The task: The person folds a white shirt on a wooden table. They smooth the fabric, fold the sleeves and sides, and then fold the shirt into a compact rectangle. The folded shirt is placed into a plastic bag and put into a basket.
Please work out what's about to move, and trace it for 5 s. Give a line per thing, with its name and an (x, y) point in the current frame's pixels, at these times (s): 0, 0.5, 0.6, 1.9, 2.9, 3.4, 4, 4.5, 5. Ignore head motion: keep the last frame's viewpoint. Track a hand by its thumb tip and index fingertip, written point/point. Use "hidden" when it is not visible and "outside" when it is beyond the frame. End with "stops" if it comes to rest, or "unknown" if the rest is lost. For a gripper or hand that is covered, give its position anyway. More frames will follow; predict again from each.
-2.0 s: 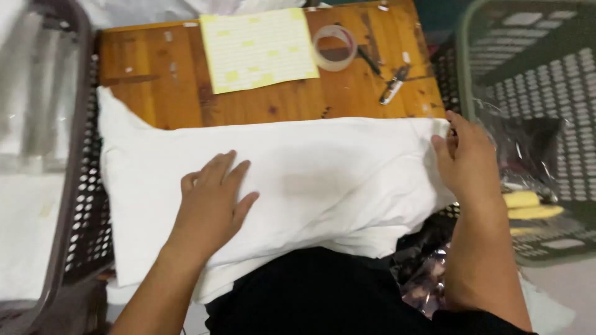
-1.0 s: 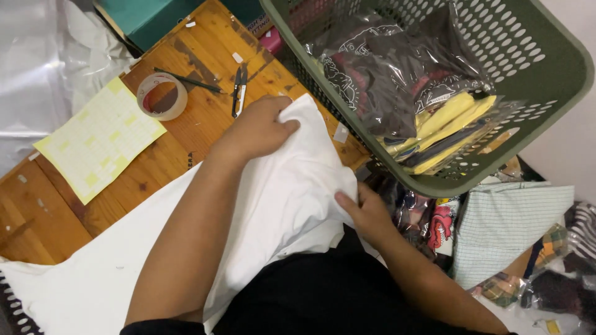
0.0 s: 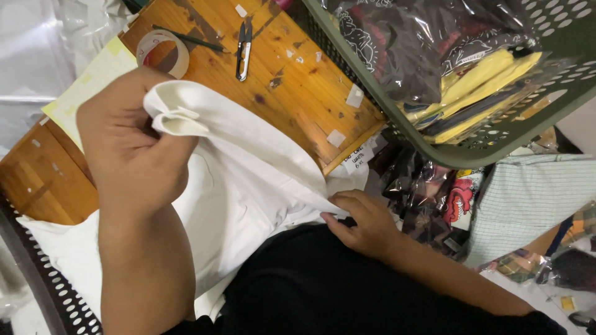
white shirt: (223, 191) (207, 214) (202, 222) (246, 174) (202, 200) (192, 209) (160, 254) (153, 261) (119, 269)
left hand: (196, 104)/(188, 118) (165, 200)/(169, 181) (157, 218)/(165, 191) (292, 18)/(284, 13) (185, 241)/(149, 217) (138, 269)/(119, 250) (91, 330)/(92, 322) (77, 317)/(74, 309) (10, 291)/(25, 282)
right hand: (324, 216)/(331, 200) (310, 232)/(314, 237) (311, 246)/(315, 250) (402, 150)/(408, 138) (299, 162)/(282, 122) (264, 150)/(277, 116) (93, 245)/(79, 224) (38, 242)/(18, 215) outside

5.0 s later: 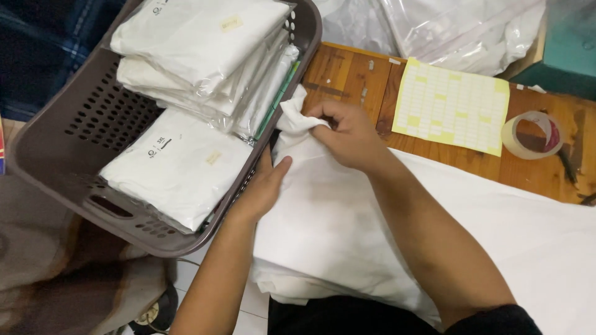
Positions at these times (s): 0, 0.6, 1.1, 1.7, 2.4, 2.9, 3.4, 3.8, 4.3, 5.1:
white shirt: (372, 233) (392, 236) (390, 234) (387, 239) (434, 245) (456, 217) (430, 185) (425, 210) (458, 238) (451, 247)
left hand: (291, 151)/(269, 139) (292, 149)/(298, 145) (230, 182)/(223, 172) (231, 183)/(214, 162) (318, 169)/(309, 147) (275, 73)/(267, 82) (270, 28)/(269, 24) (248, 69)/(238, 73) (244, 123)/(239, 118) (402, 270)/(412, 231)
right hand: (314, 128)/(304, 122) (355, 136)/(349, 125) (383, 126)/(376, 116) (461, 174)/(460, 142) outside outside outside outside outside outside

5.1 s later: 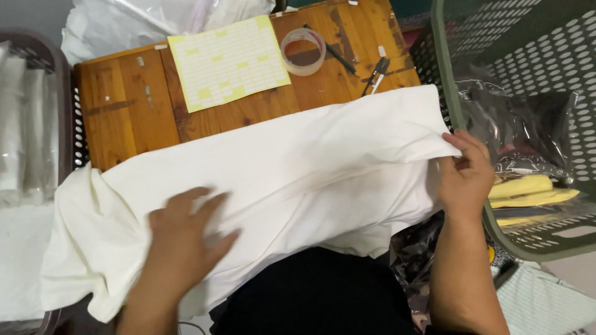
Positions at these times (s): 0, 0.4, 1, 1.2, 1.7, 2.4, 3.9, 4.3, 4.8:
white shirt: (265, 191) (279, 183) (284, 188) (284, 194) (275, 189) (266, 191) (284, 188) (284, 189) (277, 188)
left hand: (236, 235)/(227, 197) (251, 210)/(252, 197) (270, 213)/(264, 193) (284, 164)/(283, 146) (331, 199)/(323, 144) (300, 222)/(327, 199) (335, 221)/(340, 215) stops
right hand: (445, 151)/(448, 135) (476, 130)/(480, 127) (459, 185)/(450, 177) (458, 185)/(450, 177) (471, 189)/(460, 180) (411, 198)/(405, 177) (461, 201)/(463, 200) (460, 215)/(458, 202) (451, 208)/(452, 202)

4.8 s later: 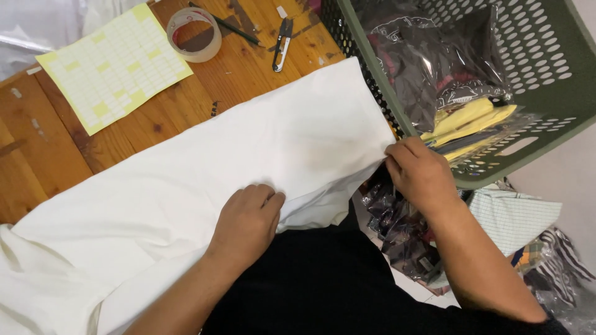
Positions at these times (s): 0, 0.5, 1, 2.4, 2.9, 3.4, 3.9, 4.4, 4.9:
white shirt: (205, 186) (174, 197) (171, 210) (203, 195) (189, 193) (196, 195) (198, 173) (197, 195) (182, 185)
left hand: (274, 205)/(281, 198) (255, 230)/(249, 195) (184, 248)/(183, 226) (97, 305)/(99, 285) (109, 310)/(107, 273) (145, 158)/(145, 161) (148, 119)/(144, 139) (207, 138)/(172, 100) (185, 220)/(160, 181)
right hand: (390, 155)/(388, 149) (322, 140)/(321, 110) (259, 118)/(266, 93) (362, 46)/(373, 54) (362, 55)/(370, 54) (372, 52)/(379, 58) outside/(407, 1) (320, 7)/outside (207, 162)/(206, 122)

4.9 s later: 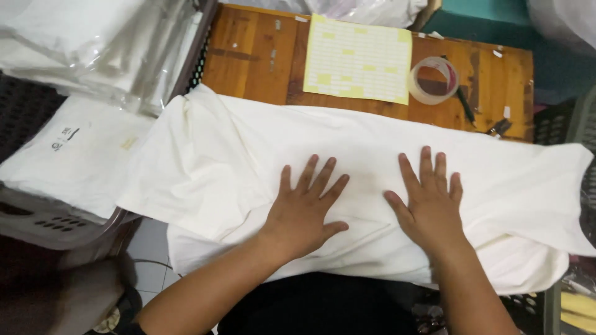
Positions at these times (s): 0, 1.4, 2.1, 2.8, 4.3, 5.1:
white shirt: (354, 191) (363, 195) (379, 183) (421, 176) (312, 186) (317, 173)
left hand: (349, 224)/(345, 176) (390, 130)/(381, 124) (402, 123)/(390, 126) (432, 109)/(422, 116) (195, 199)/(190, 168) (151, 224)/(163, 224)
right hand: (386, 190)/(402, 158) (454, 151)/(467, 142) (568, 190)/(581, 204) outside (257, 206)/(245, 203) (295, 194)/(285, 190)

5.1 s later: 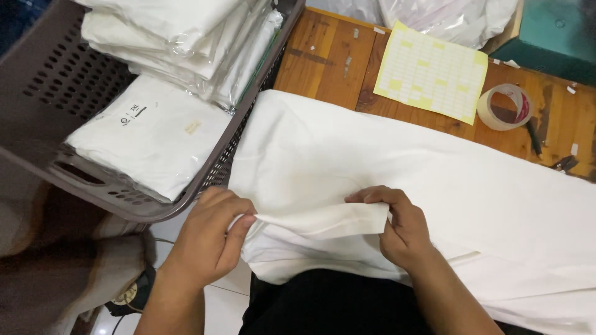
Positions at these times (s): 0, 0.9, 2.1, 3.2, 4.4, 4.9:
white shirt: (414, 191) (427, 209) (429, 211) (397, 209) (376, 207) (384, 196)
left hand: (249, 217)/(252, 218) (338, 255)/(353, 231) (342, 121)/(341, 120) (254, 143)/(241, 134) (226, 215)/(209, 197) (238, 247)/(223, 254)
right hand: (378, 206)/(369, 200) (434, 241)/(433, 226) (526, 169)/(529, 157) (329, 162)/(327, 132) (262, 152)/(260, 118) (370, 260)/(345, 220)

